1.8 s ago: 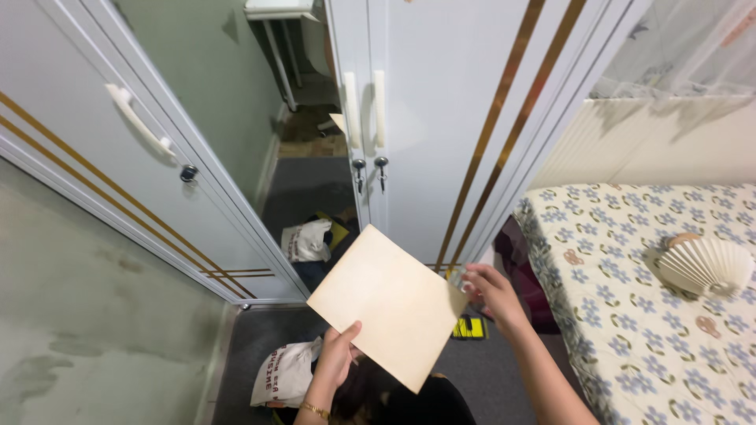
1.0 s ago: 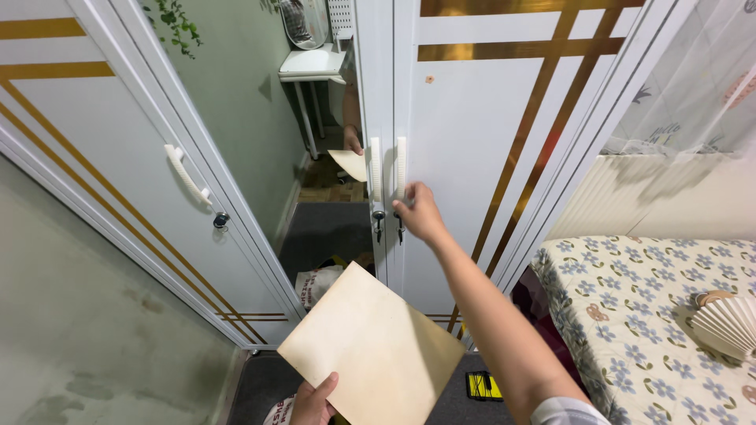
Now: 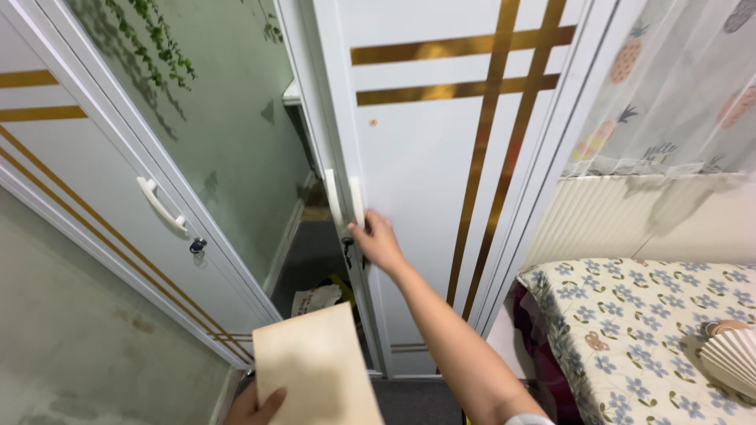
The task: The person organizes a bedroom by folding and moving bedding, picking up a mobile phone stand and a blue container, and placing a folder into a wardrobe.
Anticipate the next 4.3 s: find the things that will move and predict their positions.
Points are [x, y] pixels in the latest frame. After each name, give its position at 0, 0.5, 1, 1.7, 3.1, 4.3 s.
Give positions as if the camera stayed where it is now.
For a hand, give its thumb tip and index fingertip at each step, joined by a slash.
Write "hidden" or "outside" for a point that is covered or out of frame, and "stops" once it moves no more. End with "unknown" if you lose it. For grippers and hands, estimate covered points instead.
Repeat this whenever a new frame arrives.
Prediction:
cream paper folder: [317, 375] [319, 296] [443, 239] [484, 2] outside hidden
white wardrobe door with gold stripes: [443, 183] [578, 171] [669, 153] [614, 59] [614, 59] [429, 196]
left hand: [280, 386]/[282, 369] [291, 321]/[286, 298] [375, 252]/[378, 234] [364, 69]/[335, 15] [377, 60]/[390, 17] [384, 306]/[362, 275]
right hand: [352, 223]/[355, 220] [527, 339]/[529, 327] [601, 302]/[609, 297] [494, 74]/[506, 75] [440, 138]/[454, 116] [420, 319]/[411, 305]

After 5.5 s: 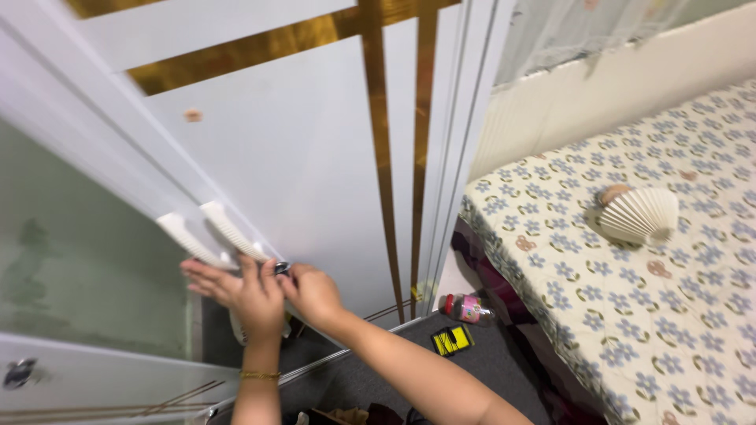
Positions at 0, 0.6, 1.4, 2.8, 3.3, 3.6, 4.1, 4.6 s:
white wardrobe door with gold stripes: [325, 159] [315, 146] [315, 146] hidden hidden hidden hidden hidden
table lamp with pleated cream shade: [635, 214] [635, 214] [635, 214] [631, 195] [650, 229] [667, 248] outside outside
left hand: [272, 260]/[248, 238] [290, 292]/[251, 288] [532, 298]/[519, 283] [582, 217]/[571, 213] [584, 232]/[574, 227] [584, 266]/[580, 258] [589, 308]/[593, 297] outside
right hand: [281, 276]/[295, 282] [364, 309]/[367, 296] [618, 313]/[614, 313] [600, 236]/[593, 245] [631, 264]/[620, 273] [612, 280]/[620, 285] [699, 351]/[713, 370] outside

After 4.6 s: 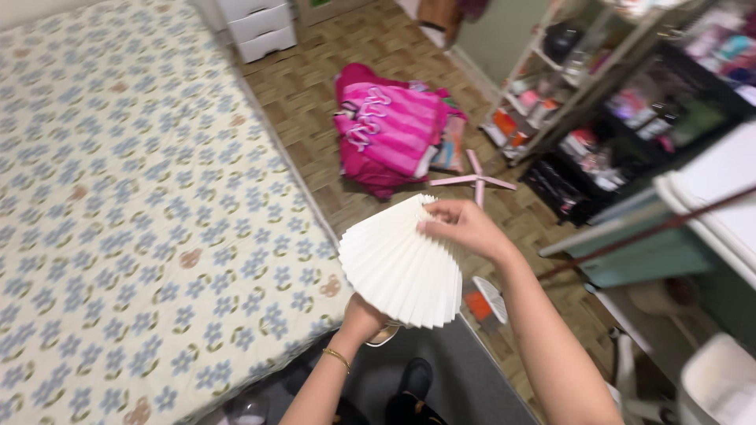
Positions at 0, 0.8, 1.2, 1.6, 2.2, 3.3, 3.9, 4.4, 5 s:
table lamp with pleated cream shade: [399, 269] [577, 196] [636, 195] outside outside outside outside outside outside
left hand: [398, 306]/[390, 282] [520, 242]/[522, 244] [556, 247]/[559, 230] [648, 263]/[653, 243] [754, 303]/[755, 288] outside outside outside outside
right hand: [421, 224]/[415, 214] [540, 248]/[523, 245] [564, 240]/[554, 237] [646, 275]/[642, 261] [724, 314]/[709, 305] outside outside outside outside

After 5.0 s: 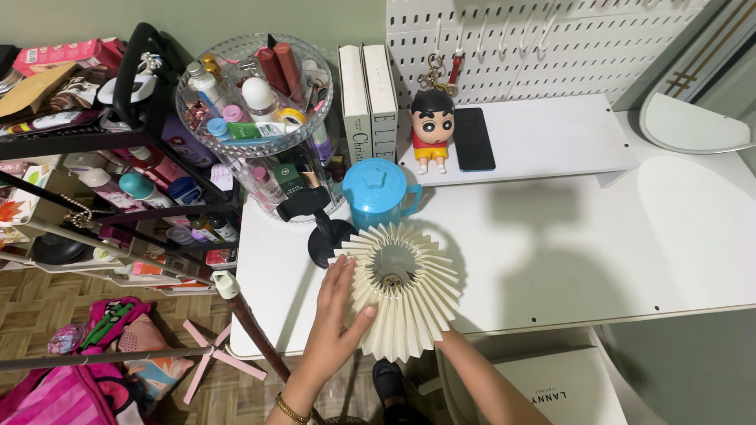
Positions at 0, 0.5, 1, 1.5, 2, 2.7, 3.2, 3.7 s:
table lamp with pleated cream shade: [395, 290] [524, 244] [612, 119] [584, 100] [574, 77] [579, 134] hidden hidden
left hand: [374, 306]/[352, 261] [453, 288]/[439, 232] [498, 235]/[489, 191] [475, 226]/[464, 190] [461, 231]/[450, 198] [385, 397]/[383, 365] outside outside
right hand: [408, 280]/[393, 266] [533, 245]/[534, 229] [587, 149]/[598, 146] [554, 128]/[565, 126] [542, 128]/[557, 122] [452, 296]/[448, 292] outside outside

